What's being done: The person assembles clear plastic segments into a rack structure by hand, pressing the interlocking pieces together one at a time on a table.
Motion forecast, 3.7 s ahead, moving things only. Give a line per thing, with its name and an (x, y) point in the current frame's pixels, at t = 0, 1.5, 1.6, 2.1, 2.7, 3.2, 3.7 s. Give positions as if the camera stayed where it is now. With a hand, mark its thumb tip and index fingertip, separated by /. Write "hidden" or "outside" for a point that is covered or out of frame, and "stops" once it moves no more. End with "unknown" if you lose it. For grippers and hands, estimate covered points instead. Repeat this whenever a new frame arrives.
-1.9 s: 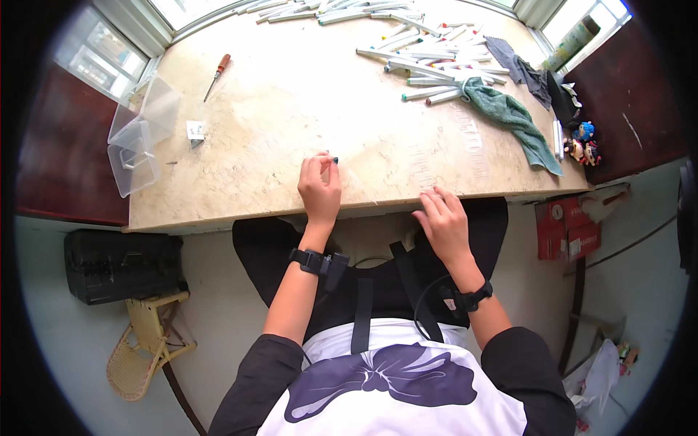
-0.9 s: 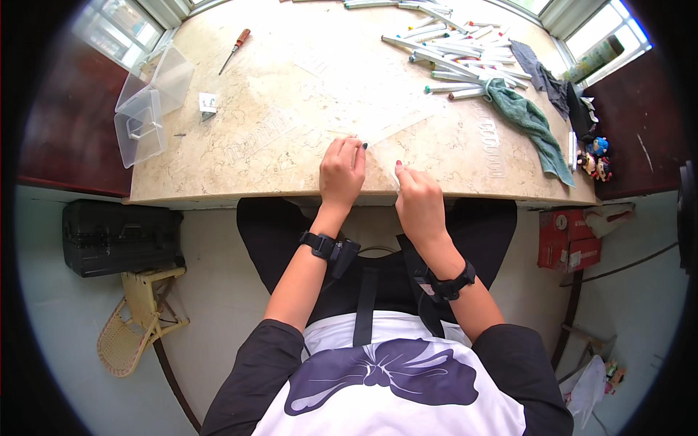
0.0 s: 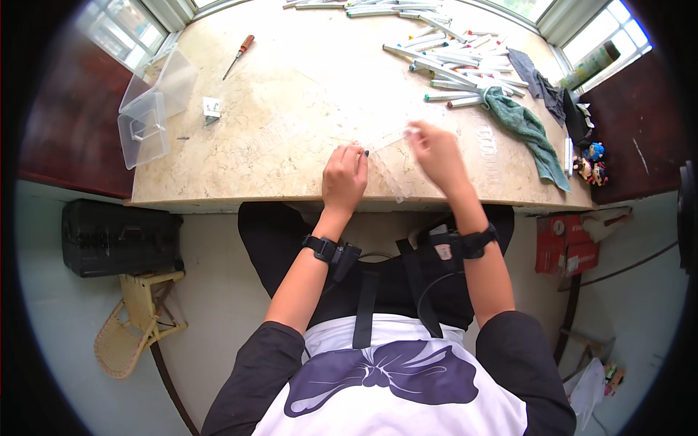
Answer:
clear plastic rack assembly: (395, 147) (395, 167) (396, 168) (393, 170) (400, 172) (396, 165) (394, 158)
clear slotted plastic strip: (393, 174) (395, 184) (395, 185) (387, 190) (402, 190) (400, 190) hidden
left hand: (362, 155)/(359, 152) (367, 144)/(369, 141) (368, 145)/(371, 141) (362, 151)/(363, 147) (369, 160)/(369, 155) (368, 170)/(368, 161) (371, 170)/(370, 167)
right hand: (409, 136)/(409, 129) (426, 163)/(426, 161) (427, 164)/(427, 162) (428, 167)/(427, 164) (425, 161)/(432, 157) (400, 170)/(398, 158) (400, 177)/(396, 155)

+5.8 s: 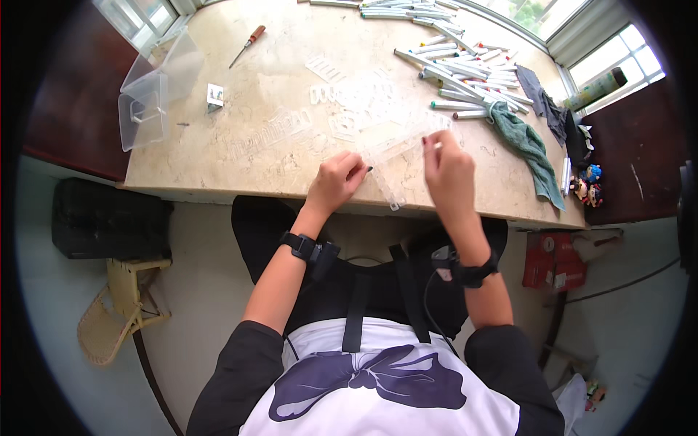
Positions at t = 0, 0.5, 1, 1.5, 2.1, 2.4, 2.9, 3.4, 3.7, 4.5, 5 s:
clear plastic rack assembly: (395, 153) (392, 165) (390, 165) (393, 167) (377, 168) (346, 160) (307, 142) (327, 134) (314, 142) (324, 174) (369, 179)
clear slotted plastic strip: (392, 179) (390, 188) (388, 187) (391, 186) hidden hidden hidden hidden hidden (309, 187) (356, 191)
clear slotted plastic strip: (429, 144) (398, 176) (396, 181) (402, 184) hidden hidden hidden hidden hidden (323, 183) (371, 188)
left hand: (364, 169)/(358, 170) (365, 166)/(359, 167) (364, 166)/(360, 167) (362, 167)/(358, 167) (349, 155)/(350, 154) (322, 143)/(324, 144) (294, 144)/(293, 145) (295, 142)/(297, 143) (296, 144)/(295, 145) (280, 162)/(284, 160) (322, 160)/(325, 152)
right hand: (425, 141)/(429, 150) (398, 169)/(403, 175) (400, 173)/(401, 162) (410, 161)/(409, 143) (457, 182)/(471, 163) (459, 187)/(480, 169) (380, 152)/(401, 122) (332, 158)/(357, 115) (358, 214)/(370, 176) (407, 167)/(411, 166) (419, 172)/(416, 170)

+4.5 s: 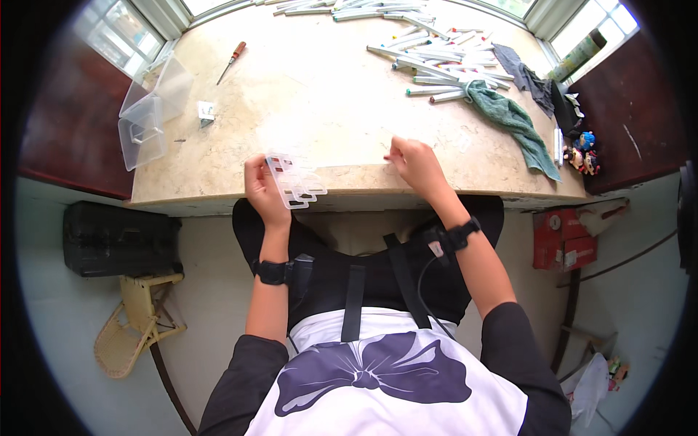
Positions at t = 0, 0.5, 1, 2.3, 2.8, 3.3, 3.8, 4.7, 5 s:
clear plastic rack assembly: (311, 169) (353, 169) (371, 174) (367, 172) (366, 171) (353, 175) (361, 173) (379, 157) (381, 156)
clear slotted plastic strip: (298, 183) (342, 182) (363, 187) (355, 186) (355, 184) (355, 183) (355, 183) (369, 173) (372, 175)
clear slotted plastic strip: (311, 178) (356, 178) (376, 186) (367, 185) (366, 182) (366, 182) (366, 181) (379, 171) (382, 173)
clear slotted plastic strip: hidden hidden hidden hidden hidden hidden hidden (477, 194) (414, 166)
left hand: (269, 162)/(272, 159) (305, 155)/(308, 148) (336, 163)/(335, 154) (329, 160)/(327, 153) (327, 165)/(328, 159) (328, 168)/(330, 161) (327, 164)/(326, 158) (339, 154)/(339, 149) (344, 159)/(345, 157)
right hand: (391, 155)/(396, 154) (404, 159)/(400, 156) (418, 164)/(411, 161) (419, 162)/(412, 159) (411, 162)/(421, 145) (335, 198)/(357, 142) (362, 158)/(392, 112) (480, 188)/(478, 187) (415, 167)/(415, 167)

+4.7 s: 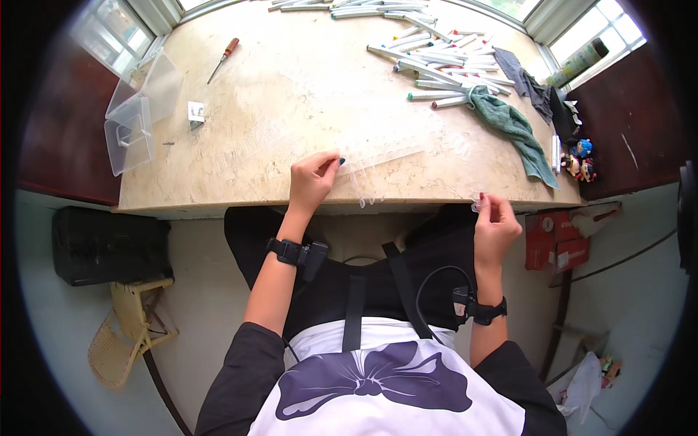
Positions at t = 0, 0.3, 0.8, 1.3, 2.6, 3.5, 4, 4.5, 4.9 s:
clear slotted plastic strip: (478, 203) (416, 175) (397, 178) (440, 171) hidden (480, 198) (404, 163) (403, 164) (397, 163)
right hand: (481, 196)/(479, 195) (416, 176)/(416, 176) (398, 183)/(400, 188) (442, 164)/(442, 168) (550, 193)/(552, 193) (480, 205)/(483, 198) (407, 169)/(406, 166) (403, 173)/(403, 168) (402, 169)/(403, 165)

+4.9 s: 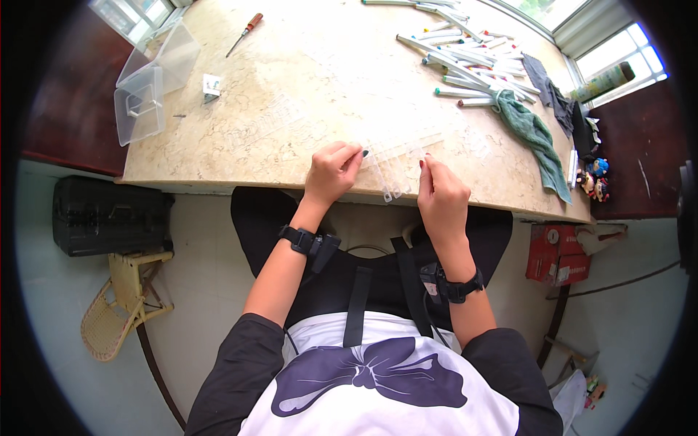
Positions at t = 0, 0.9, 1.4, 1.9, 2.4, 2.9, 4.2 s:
clear plastic rack assembly: (400, 154) (406, 157) (395, 149) (392, 130) stops
clear slotted plastic strip: (390, 174) hidden hidden (379, 152) (379, 152) (379, 152) hidden
clear slotted plastic strip: (401, 171) hidden hidden (391, 151) (391, 151) (391, 151) hidden
clear slotted plastic strip: (420, 159) hidden hidden (403, 148) (403, 148) (403, 148) hidden
clear slotted plastic strip: (289, 115) (289, 115) (289, 115) (289, 115) (289, 115) (317, 177) (412, 160)
left hand: (358, 153)/(360, 150) (360, 153)/(361, 150) (349, 147)/(344, 133) (261, 157)/(241, 136) (301, 158)/(275, 125) (324, 209)/(331, 199) (359, 158)/(351, 171)
right hand: (426, 167)/(427, 162) (374, 142)/(399, 99) (441, 166)/(451, 146) (455, 226)/(456, 216) (442, 236)/(441, 227) (419, 242)/(423, 225) (450, 162)/(446, 160)

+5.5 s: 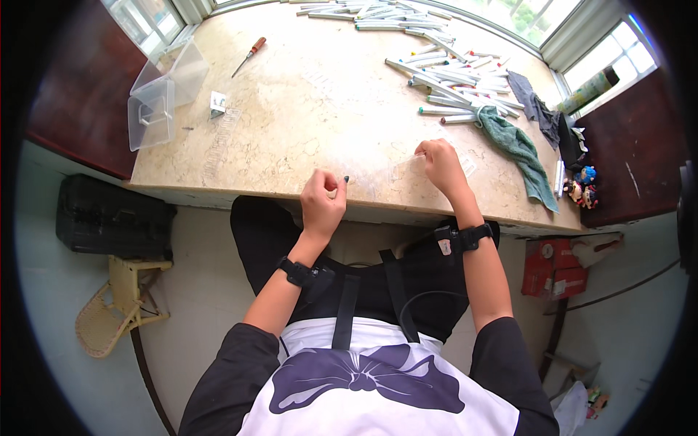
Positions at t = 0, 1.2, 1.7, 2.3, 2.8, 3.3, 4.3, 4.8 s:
clear plastic rack assembly: (373, 142) (373, 142) (373, 142) (371, 126) (419, 117) (413, 126) (402, 132) (397, 130)
clear slotted plastic strip: (382, 169) (382, 179) (383, 214) (320, 193) (393, 147) (394, 146) (391, 150) (383, 146)
left hand: (342, 182)/(336, 183) (355, 161)/(345, 148) (346, 204)/(346, 212) (287, 193)/(291, 184) (358, 155)/(359, 150) (366, 157)/(368, 151) (370, 160)/(369, 155) (359, 157)/(359, 151)
right hand: (428, 157)/(419, 154) (390, 197)/(403, 171) (376, 221)/(375, 213) (380, 126)/(384, 113) (441, 124)/(438, 105) (413, 137)/(412, 118) (403, 142)/(400, 121) (393, 141)/(393, 117)

